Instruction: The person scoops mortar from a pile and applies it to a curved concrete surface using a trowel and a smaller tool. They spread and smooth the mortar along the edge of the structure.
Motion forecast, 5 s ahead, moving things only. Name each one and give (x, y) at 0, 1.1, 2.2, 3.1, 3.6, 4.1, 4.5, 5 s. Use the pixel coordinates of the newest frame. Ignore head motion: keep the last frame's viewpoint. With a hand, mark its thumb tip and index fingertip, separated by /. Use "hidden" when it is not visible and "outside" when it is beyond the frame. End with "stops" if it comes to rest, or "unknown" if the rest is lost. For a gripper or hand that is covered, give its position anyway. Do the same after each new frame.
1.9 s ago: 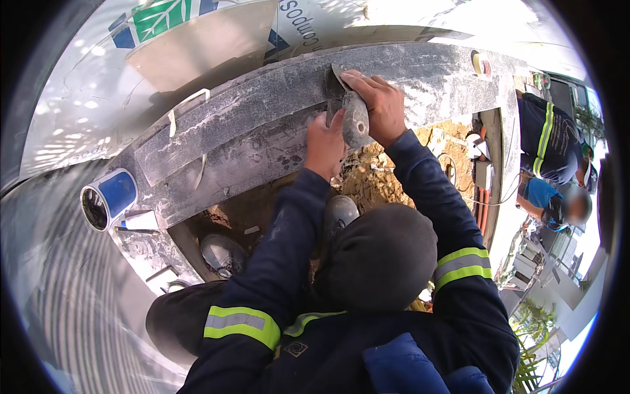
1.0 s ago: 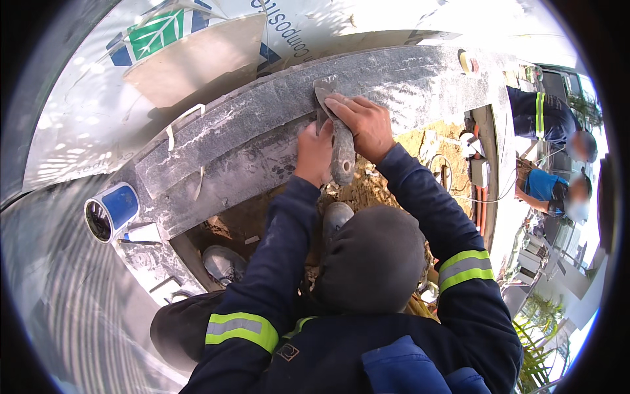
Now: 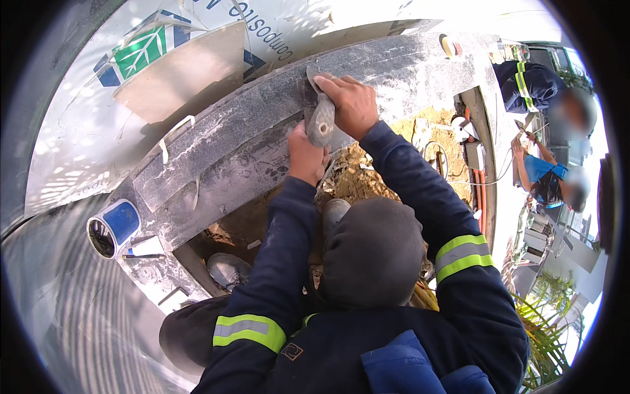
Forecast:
wide putty knife with thick grey handle: (323, 104) (301, 114) (308, 135) (330, 124) (358, 111) (335, 125) (328, 131) (323, 121)
left hand: (321, 123)/(322, 125) (285, 123)/(297, 123) (288, 115)/(296, 113) (292, 104)/(282, 82) (299, 102)/(279, 97) (309, 113)/(315, 122) (315, 114)/(321, 125) (314, 117)/(317, 123)
right hand: (326, 103)/(317, 80) (310, 107)/(300, 97) (311, 123)/(305, 115) (335, 107)/(326, 84) (361, 114)/(364, 83) (344, 120)/(330, 99) (336, 125)/(319, 112) (323, 114)/(312, 99)

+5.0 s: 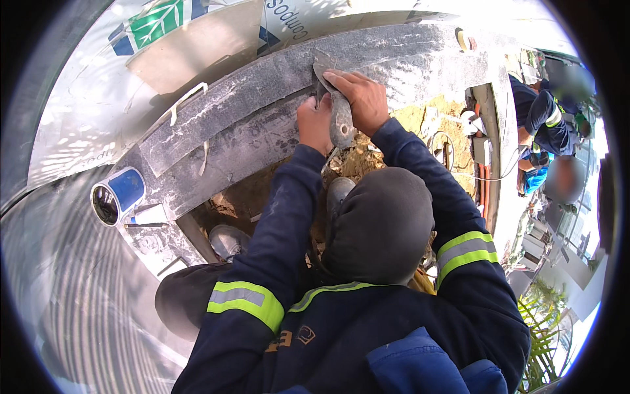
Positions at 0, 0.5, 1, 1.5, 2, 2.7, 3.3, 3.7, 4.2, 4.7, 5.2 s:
wide putty knife with thick grey handle: (336, 98) (335, 90) (334, 83) (340, 74) (338, 106) (321, 96) (377, 94) (377, 95) (420, 92) (430, 101) (468, 107)
narrow putty knife with wooden handle: (319, 97) (320, 95) (322, 93) (323, 91) (311, 82) (296, 83) (339, 74) (348, 52) (361, 66) (393, 71) (358, 82)
left hand: (327, 95)/(329, 101) (335, 103)/(337, 105) (334, 103)/(338, 102) (332, 97)/(334, 103) (313, 92)/(301, 77) (297, 89)/(287, 76) (336, 68)/(345, 62) (339, 53)/(350, 51) (346, 61)/(361, 69) (368, 77)/(387, 95) (350, 71)/(367, 66)
right hand: (336, 92)/(327, 77) (336, 88)/(329, 69) (339, 80)/(327, 64) (342, 67)/(333, 54) (346, 92)/(333, 77) (318, 100)/(308, 85) (375, 85)/(375, 54) (370, 90)/(372, 57) (401, 86)/(406, 55) (416, 81)/(429, 53) (454, 76)/(462, 62)

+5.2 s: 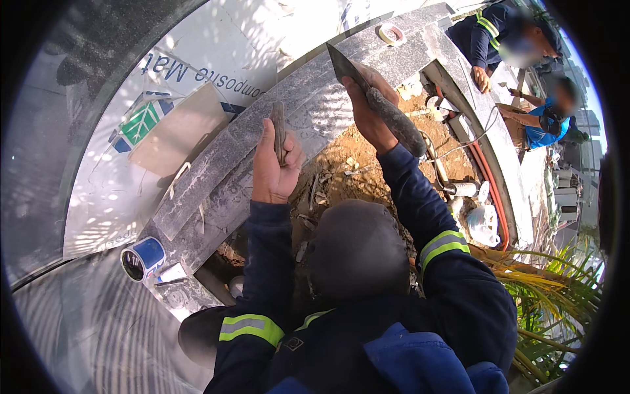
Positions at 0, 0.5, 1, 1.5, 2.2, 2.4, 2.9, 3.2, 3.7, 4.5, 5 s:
wide putty knife with thick grey handle: (372, 96) (340, 87) (345, 52) (319, 81) (347, 96) (348, 99) (322, 120) (295, 135) (313, 142) (241, 137) (239, 130)
narrow putty knife with wooden handle: (279, 126) (253, 108) (204, 141) (279, 131) (317, 112) (300, 101) (310, 76) (319, 89) (330, 108) (272, 126) (260, 124)
left hand: (267, 121)/(282, 110) (262, 131)/(251, 117) (220, 151)/(215, 145) (283, 137)/(282, 124) (311, 130)/(306, 109) (301, 121)/(292, 103) (334, 149)/(303, 89) (327, 148)/(294, 104) (328, 162)/(304, 129) (252, 145)/(233, 129) (250, 144)/(227, 128)
right hand: (346, 78)/(344, 62) (323, 80)/(315, 69) (335, 55)/(331, 44) (329, 70)/(318, 78) (350, 86)/(339, 92) (355, 89)/(345, 100) (331, 93)/(310, 116) (296, 120)/(317, 150) (316, 103)/(305, 105) (279, 128)/(278, 123) (268, 127)/(265, 123)

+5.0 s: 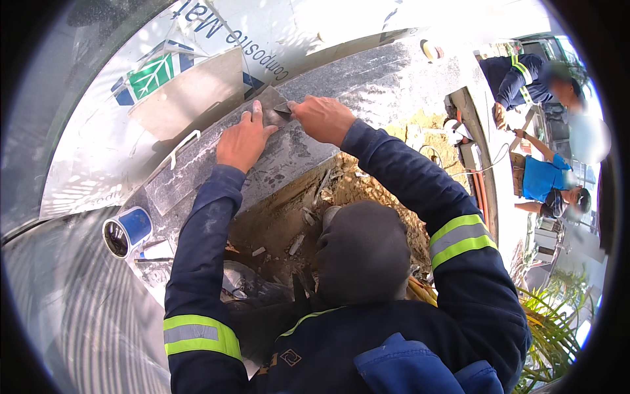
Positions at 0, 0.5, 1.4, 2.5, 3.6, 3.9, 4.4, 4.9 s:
wide putty knife with thick grey handle: (264, 108) (235, 99) outside hidden outside outside (247, 378) (245, 378)
narrow putty knife with wooden handle: (288, 107) (267, 54) hidden hidden hidden outside (207, 283) (126, 229)
left hand: (272, 127)/(250, 103) (247, 105)/(238, 87) unknown
right hand: (297, 112)/(293, 108) (264, 91)/(270, 67) unknown

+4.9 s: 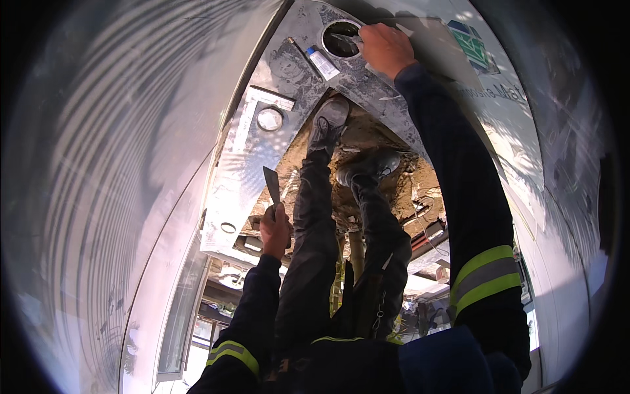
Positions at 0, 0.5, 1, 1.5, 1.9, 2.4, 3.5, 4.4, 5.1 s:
wide putty knife with thick grey handle: (274, 197) (274, 199) (272, 170) hidden hidden (347, 209) (242, 194) (438, 76) (491, 128)
narrow putty knife with wooden handle: (354, 40) (355, 41) (402, 44) hidden (569, 338) (442, 149) (353, 47) (534, 149) (508, 168)
left hand: (280, 204)/(285, 216) (279, 207)/(285, 216) (272, 183)/(277, 184) unknown
right hand: (360, 45)/(365, 38) (360, 45)/(365, 29) (407, 49)/(403, 42) unknown

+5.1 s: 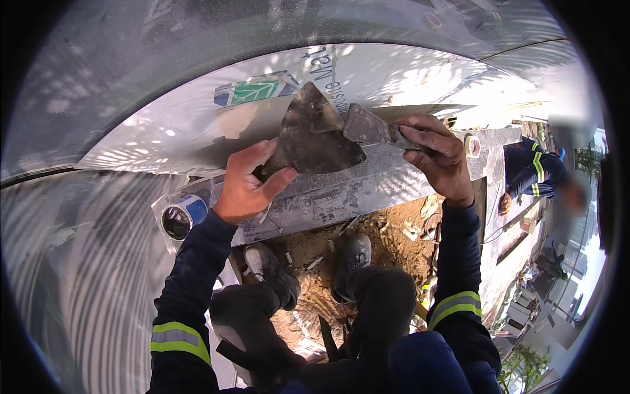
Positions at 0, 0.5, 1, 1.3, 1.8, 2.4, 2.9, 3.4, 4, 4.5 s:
wide putty knife with thick grey handle: (300, 143) (410, 135) (424, 161) (427, 173) (408, 141) (239, 199) (168, 286) (175, 293) (284, 164) (405, 181)
narrow putty knife with wooden handle: (388, 133) (448, 94) (467, 160) (440, 180) (414, 191) (352, 161) (359, 164) (359, 164) (359, 164) hidden
small white tube with blue cap: (203, 240) (203, 240) (203, 240) (203, 240) (203, 240) (203, 240) (203, 240) (251, 224) (344, 193) (407, 207)
left hand: (290, 176)/(282, 143) (403, 158)/(400, 139) (424, 172)/(417, 171) (426, 183)/(420, 177) (404, 162)/(391, 146) (240, 224)/(215, 206) (183, 281)/(179, 286) (188, 286)/(187, 289) (292, 194)/(289, 178) (390, 196)/(393, 185)
right hand: (402, 160)/(396, 133) (451, 127)/(443, 92) (468, 176)/(458, 165) (445, 190)/(427, 194) (422, 200)/(403, 203) (362, 169)/(359, 155) (283, 212)/(269, 200) (206, 245)/(194, 236) (342, 212)/(334, 195) (407, 209)/(396, 200)

